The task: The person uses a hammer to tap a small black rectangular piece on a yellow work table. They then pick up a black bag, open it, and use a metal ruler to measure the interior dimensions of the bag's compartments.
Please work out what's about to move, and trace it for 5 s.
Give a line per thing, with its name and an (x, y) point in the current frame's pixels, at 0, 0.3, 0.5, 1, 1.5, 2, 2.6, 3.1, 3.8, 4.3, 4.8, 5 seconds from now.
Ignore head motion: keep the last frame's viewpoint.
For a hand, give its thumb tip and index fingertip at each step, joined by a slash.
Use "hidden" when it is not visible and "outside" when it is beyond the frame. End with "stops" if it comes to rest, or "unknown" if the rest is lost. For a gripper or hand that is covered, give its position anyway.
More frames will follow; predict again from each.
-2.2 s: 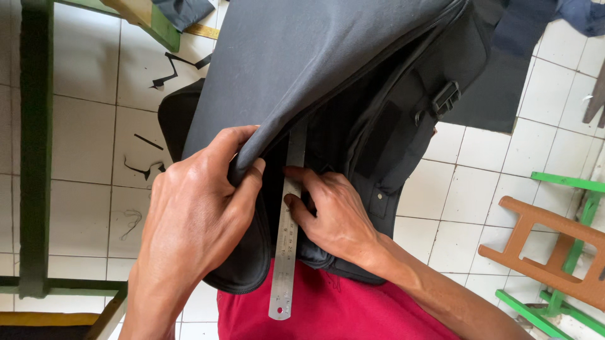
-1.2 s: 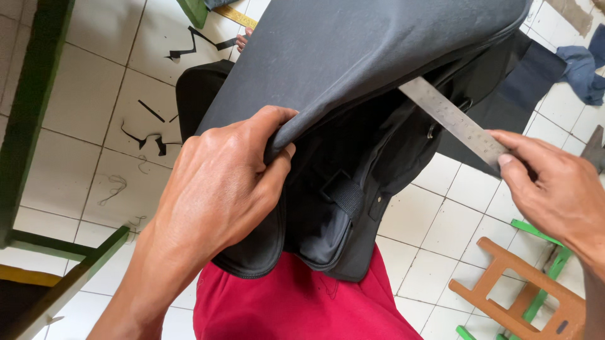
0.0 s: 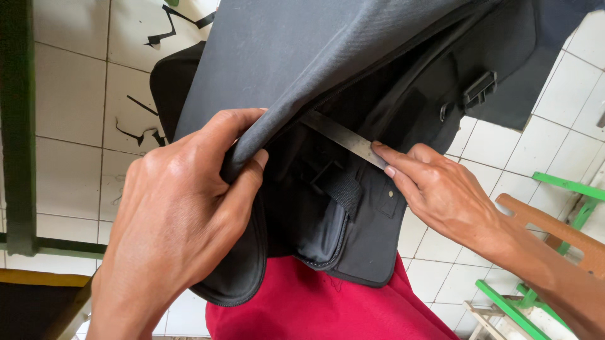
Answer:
black zippered bag: (336, 127) (343, 126) (345, 123) (352, 133) (360, 142) (358, 135) (358, 138) (357, 142) (358, 151) (363, 137) (345, 120) (347, 123)
metal ruler: (378, 159) (379, 159) (382, 164) (389, 176) (388, 183) (385, 178) (386, 179) (386, 179) (387, 181) (389, 174) (475, 179) (445, 162)
left hand: (255, 166)/(266, 133) (259, 167)/(270, 129) (261, 170)/(271, 131) (267, 178)/(278, 141) (274, 190)/(285, 146) (273, 185)/(284, 145) (271, 186)/(281, 143) (268, 184)/(278, 144) (268, 189)/(278, 150) (265, 177)/(273, 141) (260, 171)/(261, 130) (260, 172)/(263, 134)
right hand: (393, 179)/(376, 152) (390, 179)/(372, 153) (386, 181)/(371, 155) (377, 190)/(368, 162) (373, 194)/(365, 166) (371, 188)/(362, 162) (370, 191)/(362, 164) (370, 191)/(362, 163) (371, 192)/(364, 165) (380, 186)/(369, 159) (458, 181)/(443, 175) (445, 152)/(421, 159)

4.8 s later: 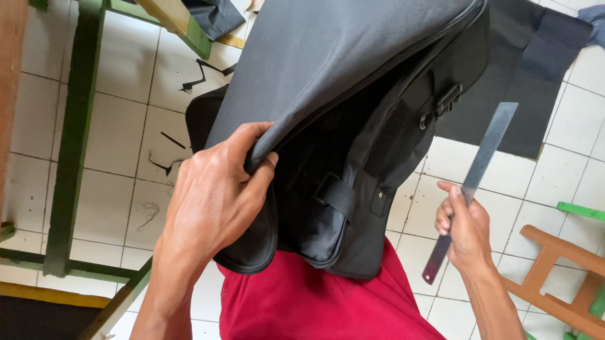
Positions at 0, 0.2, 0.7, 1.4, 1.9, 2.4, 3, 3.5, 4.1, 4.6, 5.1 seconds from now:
black zippered bag: (336, 127) (337, 130) (333, 129) (337, 123) (331, 115) (334, 113) (335, 113) (333, 112) (333, 113) (338, 115) (339, 117)
metal ruler: (469, 191) (440, 177) (450, 154) (550, 170) (565, 166) (570, 160) (567, 160) (559, 159) (558, 160) (565, 164) (556, 169)
left hand: (269, 166)/(272, 137) (270, 167)/(273, 141) (262, 163)/(265, 141) (203, 140)/(218, 136) (204, 134)/(217, 131) (208, 134)/(225, 128) (212, 139)/(228, 127) (213, 140)/(229, 128) (215, 140)/(229, 128) (217, 142)/(231, 128) (218, 144)/(233, 131)
right hand: (452, 193)/(440, 189) (439, 167)/(419, 176) (418, 160)/(437, 158) (493, 185)/(510, 144) (507, 184)/(527, 143) (512, 182)/(529, 139) (508, 183)/(525, 143) (502, 182)/(517, 142) (502, 180)/(517, 139) (510, 186)/(521, 146) (504, 189)/(512, 151)

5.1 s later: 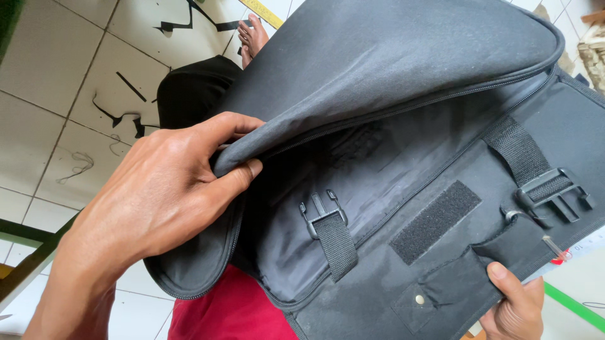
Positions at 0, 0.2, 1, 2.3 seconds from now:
metal ruler: (546, 269) (546, 270) (530, 272) (503, 265)
left hand: (248, 175)/(266, 155) (251, 175)/(266, 157) (357, 150)/(347, 150) (341, 133)/(330, 144)
right hand: (498, 271)/(509, 233) (498, 271)/(511, 232) (483, 272)/(492, 236) (461, 266)/(467, 235)

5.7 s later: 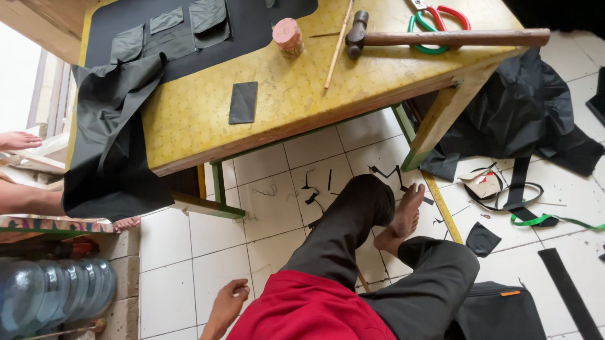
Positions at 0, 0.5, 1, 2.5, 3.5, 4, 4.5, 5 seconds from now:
metal ruler: hidden hidden (444, 158) (317, 116) stops
left hand: (246, 293)/(248, 286) (211, 139)/(212, 127) (238, 138)/(240, 129) (223, 121)/(225, 116) (228, 121)/(223, 125) stops

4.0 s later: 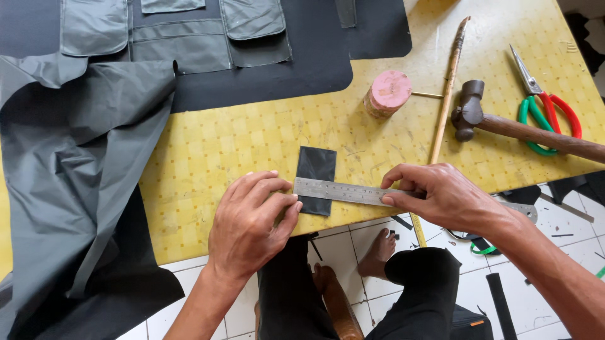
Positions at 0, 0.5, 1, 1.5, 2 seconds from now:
left hand: (299, 205)/(292, 210) (301, 206)/(294, 208) (299, 205)/(293, 209) (299, 209)/(296, 207) (297, 211)/(303, 203)
right hand: (387, 204)/(386, 197) (387, 204)/(387, 199) (387, 204)/(387, 198) (388, 197)/(388, 188) (411, 206)/(411, 196)

